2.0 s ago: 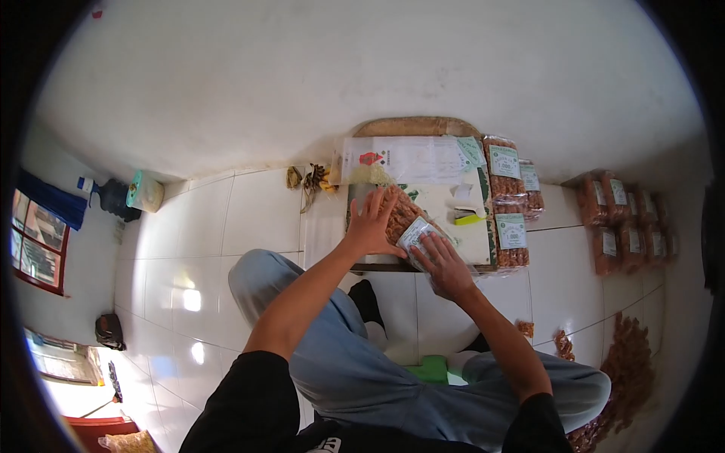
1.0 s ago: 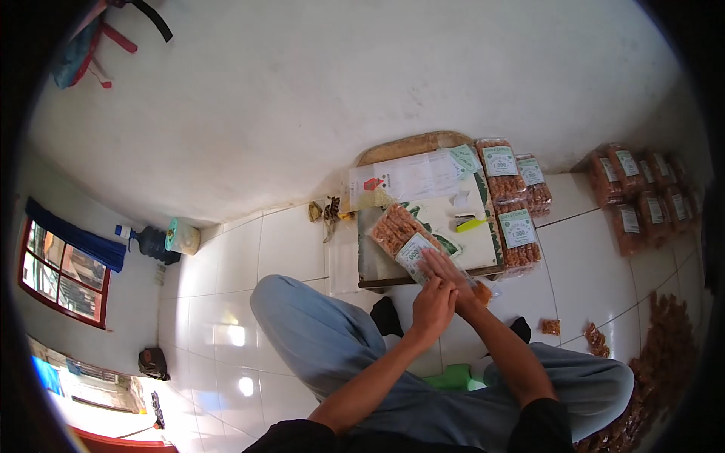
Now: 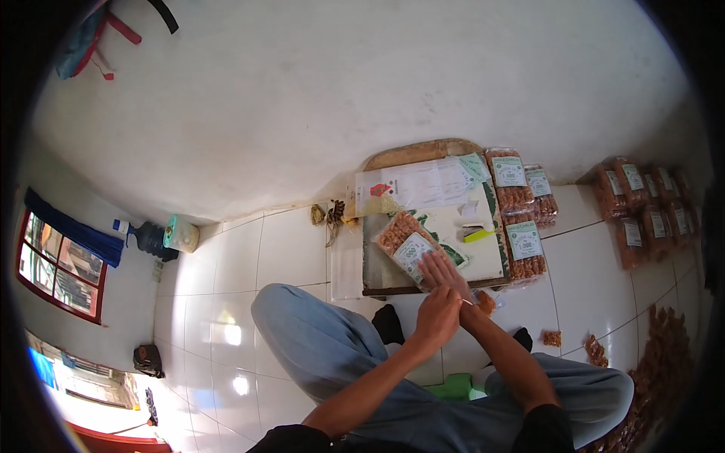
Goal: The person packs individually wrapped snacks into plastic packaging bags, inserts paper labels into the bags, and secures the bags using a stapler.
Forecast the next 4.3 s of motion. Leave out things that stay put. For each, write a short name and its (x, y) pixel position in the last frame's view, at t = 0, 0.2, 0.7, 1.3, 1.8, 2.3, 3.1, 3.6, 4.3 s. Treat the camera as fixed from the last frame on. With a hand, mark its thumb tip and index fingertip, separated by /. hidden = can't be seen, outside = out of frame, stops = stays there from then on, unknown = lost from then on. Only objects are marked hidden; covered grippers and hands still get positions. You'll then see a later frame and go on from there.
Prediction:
left hand: (459, 302)/(456, 301) (459, 303)/(456, 302) (433, 250)/(427, 238) (400, 231)/(389, 220) (405, 234)/(389, 221) (408, 235)/(388, 221) (416, 238)/(392, 225) (409, 249)/(388, 223) (415, 255)/(387, 226)

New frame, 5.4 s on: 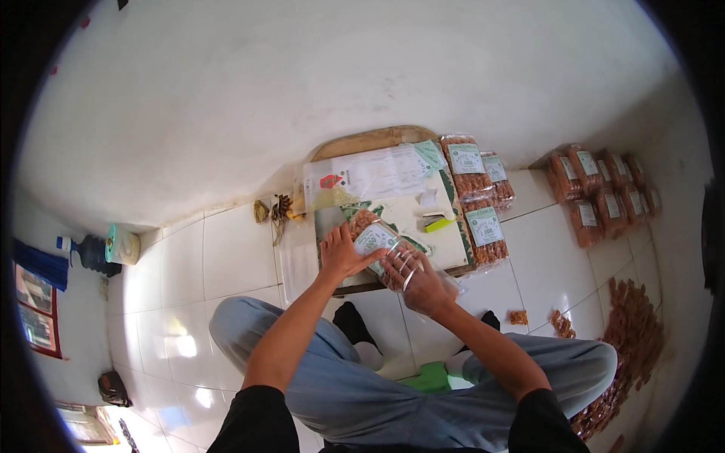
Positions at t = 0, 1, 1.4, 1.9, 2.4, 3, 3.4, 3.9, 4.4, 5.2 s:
clear plastic bag of snacks: (382, 247) (380, 247) (383, 248) (387, 249) (390, 250) (396, 241) (403, 239) (408, 237) (414, 243) (406, 246)
green and white paper label: (377, 242) (377, 245) (381, 244) (377, 243) (386, 256) (396, 267) (401, 267) (406, 265) (410, 267) (407, 275)
left hand: (384, 254)/(344, 224) (383, 256)/(341, 225) (383, 259)/(340, 222) (381, 263)/(341, 221) (377, 278)/(413, 230) (400, 256)/(365, 213) (410, 258)/(394, 220) (413, 249)/(403, 231) (415, 256)/(406, 227) (411, 260)/(375, 222)
right hand: (400, 283)/(386, 260) (404, 275)/(399, 251) (419, 279)/(397, 263) (438, 290)/(421, 272) (450, 284)/(445, 285) (403, 208)/(402, 202) (430, 217)/(436, 212) (422, 258)/(433, 210) (428, 248)/(435, 208) (417, 205)/(410, 177)

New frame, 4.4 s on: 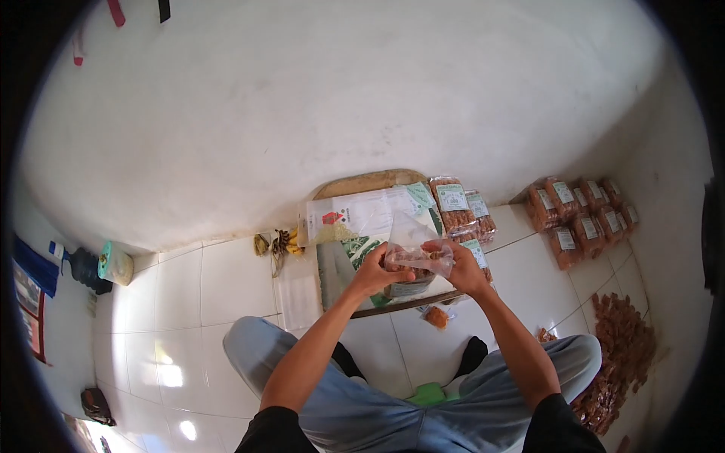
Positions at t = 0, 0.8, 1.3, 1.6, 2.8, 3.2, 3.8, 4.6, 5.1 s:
left hand: (413, 277)/(404, 255) (410, 282)/(379, 250) (409, 279)/(382, 251) (409, 279)/(391, 252) (401, 269)/(405, 247) (400, 269)/(407, 250) (401, 267)/(406, 248) (400, 255)/(404, 251) (407, 258)/(405, 249)
right hand: (425, 270)/(429, 238) (419, 231)/(412, 209) (413, 235)/(419, 225) (416, 249)/(428, 245) (432, 244)/(438, 240) (427, 236)/(421, 221) (424, 257)/(426, 241) (433, 231)/(430, 216) (446, 219)/(444, 200)

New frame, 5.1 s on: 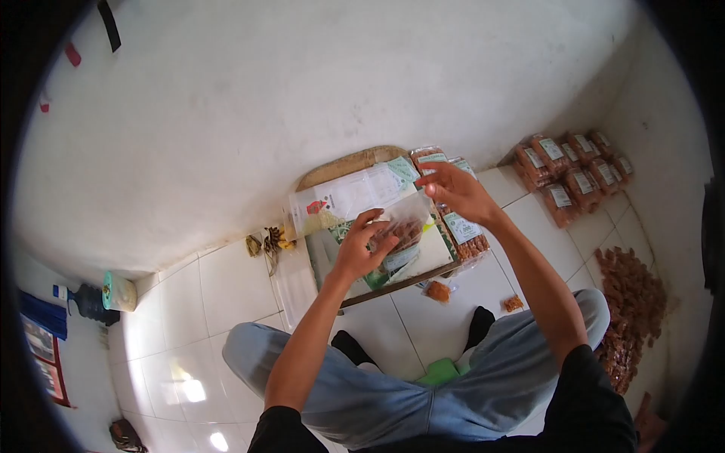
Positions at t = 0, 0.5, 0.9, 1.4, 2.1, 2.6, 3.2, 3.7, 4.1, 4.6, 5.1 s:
left hand: (392, 236)/(389, 227) (402, 246)/(396, 223) (402, 252)/(401, 224) (401, 246)/(401, 216) (403, 245)/(400, 217) (404, 247)/(400, 219) (406, 245)/(406, 218) (397, 237)/(399, 222) (393, 247)/(397, 232) (390, 250)/(386, 231) (384, 233)/(388, 226)
right hand: (425, 190)/(421, 170) (423, 189)/(412, 167) (445, 204)/(434, 189) (421, 175)/(411, 171) (431, 176)/(413, 173) (420, 175)/(414, 173) (419, 209)/(425, 199) (419, 205)/(420, 193) (409, 234)/(405, 213) (414, 235)/(412, 229) (411, 224)/(405, 226)

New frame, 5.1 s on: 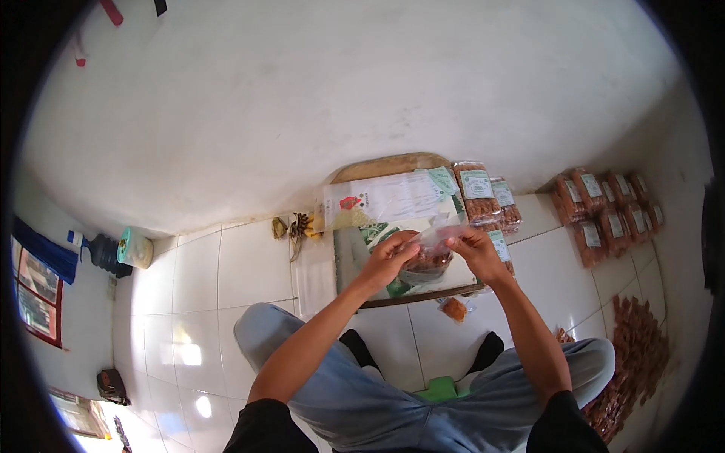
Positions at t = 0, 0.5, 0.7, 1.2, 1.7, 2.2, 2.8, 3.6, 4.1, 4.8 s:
left hand: (415, 246)/(421, 239) (413, 244)/(414, 233) (406, 239)/(406, 230) (407, 242)/(407, 231) (414, 248)/(414, 247) (412, 246)/(412, 241) (406, 241)/(407, 235) (410, 243)/(409, 236) (404, 238)/(401, 223) (411, 246)/(406, 240)
right hand: (445, 242)/(438, 242) (443, 227)/(435, 226) (439, 240)/(435, 233) (438, 228)/(430, 233) (418, 217)/(420, 228) (426, 242)/(427, 232) (440, 226)/(436, 228) (422, 248)/(425, 239) (428, 241)/(427, 239) (441, 233)/(434, 231)

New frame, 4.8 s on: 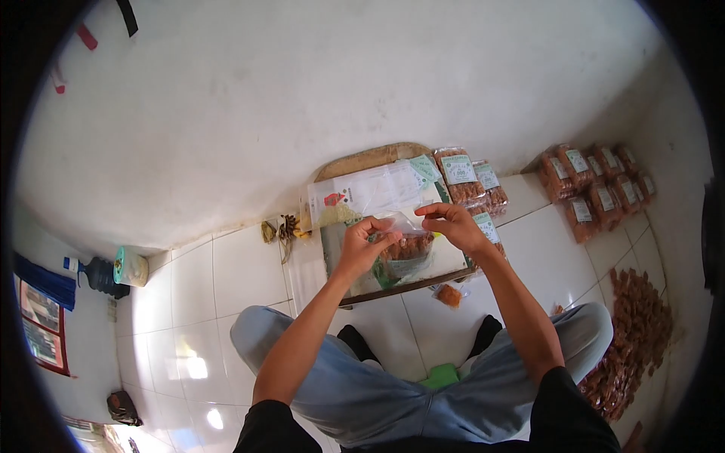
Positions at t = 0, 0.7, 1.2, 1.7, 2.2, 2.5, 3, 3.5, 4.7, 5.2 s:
clear plastic bag of snacks: (407, 248) (407, 245) (409, 249) (403, 243) (402, 254) (402, 254) (405, 251) (401, 253) (399, 227) (395, 236)
green and white paper label: (408, 267) (407, 265) (406, 268) (398, 264) (396, 271) (397, 271) (397, 267) (393, 268) hidden hidden
left hand: (395, 235)/(390, 230) (402, 229)/(394, 230) (404, 229)/(393, 234) (401, 224)/(397, 224) (390, 238)/(389, 240) (390, 238)/(387, 239) (393, 232)/(391, 228) (392, 232)/(390, 231) (390, 217)/(384, 213) (385, 222)/(384, 217)
right hand: (423, 220)/(417, 219) (426, 230)/(426, 221) (427, 237)/(432, 232) (423, 223)/(426, 216) (417, 238)/(417, 228) (403, 229)/(404, 212) (400, 208)/(403, 200) (406, 234)/(403, 217) (409, 211)/(408, 207) (405, 218)/(406, 218)

